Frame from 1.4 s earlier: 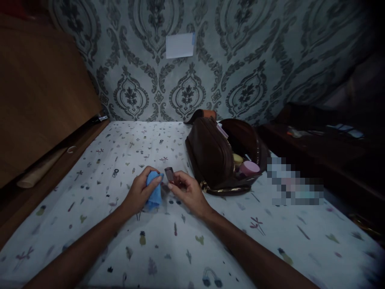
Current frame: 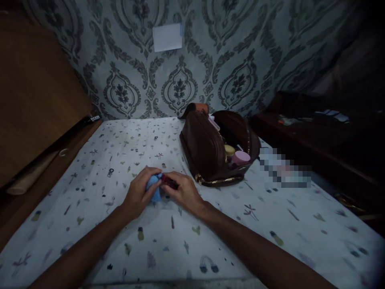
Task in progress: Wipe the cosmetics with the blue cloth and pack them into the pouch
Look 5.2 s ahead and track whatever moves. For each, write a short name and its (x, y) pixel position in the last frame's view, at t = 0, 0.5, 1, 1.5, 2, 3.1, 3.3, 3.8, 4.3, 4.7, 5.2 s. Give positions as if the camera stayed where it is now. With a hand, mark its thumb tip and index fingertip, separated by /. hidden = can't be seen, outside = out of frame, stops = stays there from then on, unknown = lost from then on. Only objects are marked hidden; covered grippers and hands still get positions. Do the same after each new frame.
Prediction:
blue cloth: (153, 187) (151, 188) (160, 179) (170, 168) (181, 176) (173, 178) (171, 176) (167, 173) (168, 171) (173, 171) (170, 175)
small dark red cosmetic bottle: (169, 182) (165, 181) (162, 175) (176, 158) (189, 155) (190, 176) (185, 175) (178, 176) (176, 182) (180, 178) (178, 179)
right hand: (163, 185)/(160, 181) (162, 188)/(159, 178) (162, 183)/(158, 180) (175, 165)/(173, 166) (189, 162)/(187, 161) (184, 179)/(188, 176) (180, 175)/(183, 177) (181, 166)/(177, 174) (179, 177)/(177, 178) (182, 172)/(179, 173) (182, 172)/(180, 174)

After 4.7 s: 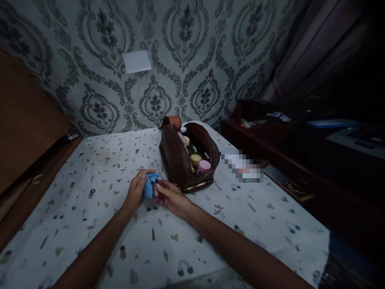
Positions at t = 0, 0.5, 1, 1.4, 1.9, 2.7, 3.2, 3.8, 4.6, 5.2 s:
blue cloth: (149, 185) (148, 189) (144, 191) (146, 198) (146, 190) (145, 193) (144, 199) (142, 201) (162, 168) (182, 157)
small dark red cosmetic bottle: (156, 190) (154, 192) (154, 189) (155, 186) (153, 194) (155, 193) (154, 201) (150, 200) (163, 165) (195, 134)
left hand: (146, 173)/(154, 173) (156, 202)/(156, 177) (153, 197)/(152, 185) (153, 200)/(154, 196) (156, 202)/(151, 179) (144, 192)/(147, 182) (149, 192)/(150, 190) (147, 188)/(144, 194) (159, 144)/(158, 145) (180, 145)/(183, 139)
right hand: (156, 185)/(156, 185) (157, 185)/(157, 186) (155, 186)/(157, 185) (156, 183)/(157, 186) (155, 187)/(151, 185) (158, 189)/(156, 183) (150, 205)/(144, 195) (150, 209)/(147, 195) (165, 180)/(163, 158) (196, 142)/(194, 128)

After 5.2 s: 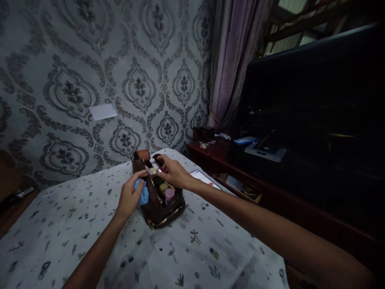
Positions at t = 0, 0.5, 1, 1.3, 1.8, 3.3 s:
blue cloth: (143, 193) (142, 196) (141, 197) (116, 207) (93, 217) (85, 220)
left hand: (144, 179)/(148, 172) (144, 183)/(149, 180) (142, 184)/(147, 180) (120, 190)/(122, 191) (95, 211)/(91, 205) (151, 171)/(150, 175)
right hand: (159, 174)/(156, 162) (162, 173)/(155, 167) (160, 169)/(157, 170) (167, 165)/(162, 163) (169, 172)/(166, 162) (165, 172)/(161, 159)

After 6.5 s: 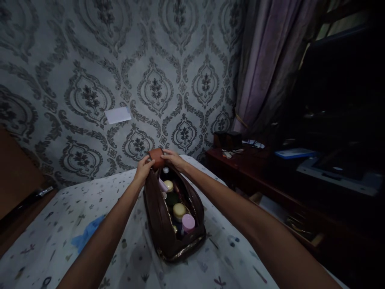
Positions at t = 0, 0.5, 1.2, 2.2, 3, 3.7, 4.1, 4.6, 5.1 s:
left hand: (156, 159)/(155, 156) (159, 160)/(159, 155) (159, 163)/(160, 158) (160, 166)/(164, 164) (171, 199)/(158, 179) (184, 225)/(187, 217) (185, 226)/(184, 212) (182, 226)/(183, 210) (184, 227)/(174, 203)
right hand: (159, 156)/(158, 152) (163, 159)/(165, 154) (166, 158)/(165, 157) (170, 168)/(165, 165) (171, 175)/(165, 169) (172, 179)/(166, 170) (180, 189)/(174, 176) (192, 206)/(190, 192) (193, 209)/(190, 194)

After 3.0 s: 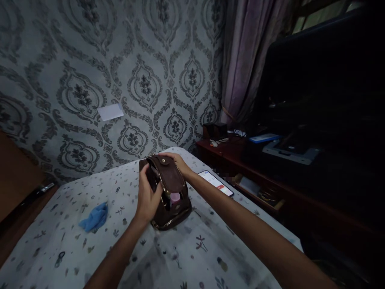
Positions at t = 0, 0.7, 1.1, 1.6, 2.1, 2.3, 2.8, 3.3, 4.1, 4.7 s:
left hand: (161, 179)/(150, 164) (173, 198)/(175, 193) (173, 199)/(173, 189) (171, 200)/(171, 187) (172, 199)/(163, 181) (171, 199)/(171, 182) (169, 201)/(173, 185) (169, 200)/(172, 184) (173, 205)/(173, 187) (161, 179)/(161, 169)
right hand: (161, 161)/(157, 157) (163, 165)/(157, 158) (169, 171)/(164, 162) (178, 183)/(177, 173) (179, 185)/(178, 175) (180, 186)/(177, 177) (182, 189)/(180, 174) (173, 181)/(174, 167) (169, 175)/(165, 164) (169, 176)/(166, 166)

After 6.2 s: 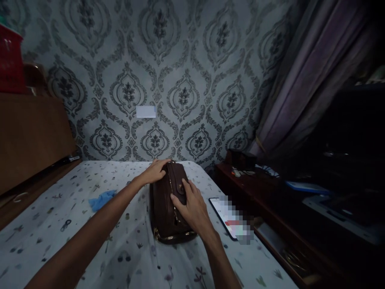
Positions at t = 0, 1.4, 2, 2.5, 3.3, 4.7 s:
left hand: (162, 172)/(172, 162) (159, 171)/(165, 167) (160, 171)/(168, 164) (161, 171)/(168, 165) (163, 164)/(160, 164) unknown
right hand: (173, 195)/(181, 179) (170, 194)/(178, 175) (168, 195)/(179, 173) (165, 196)/(175, 172) stops

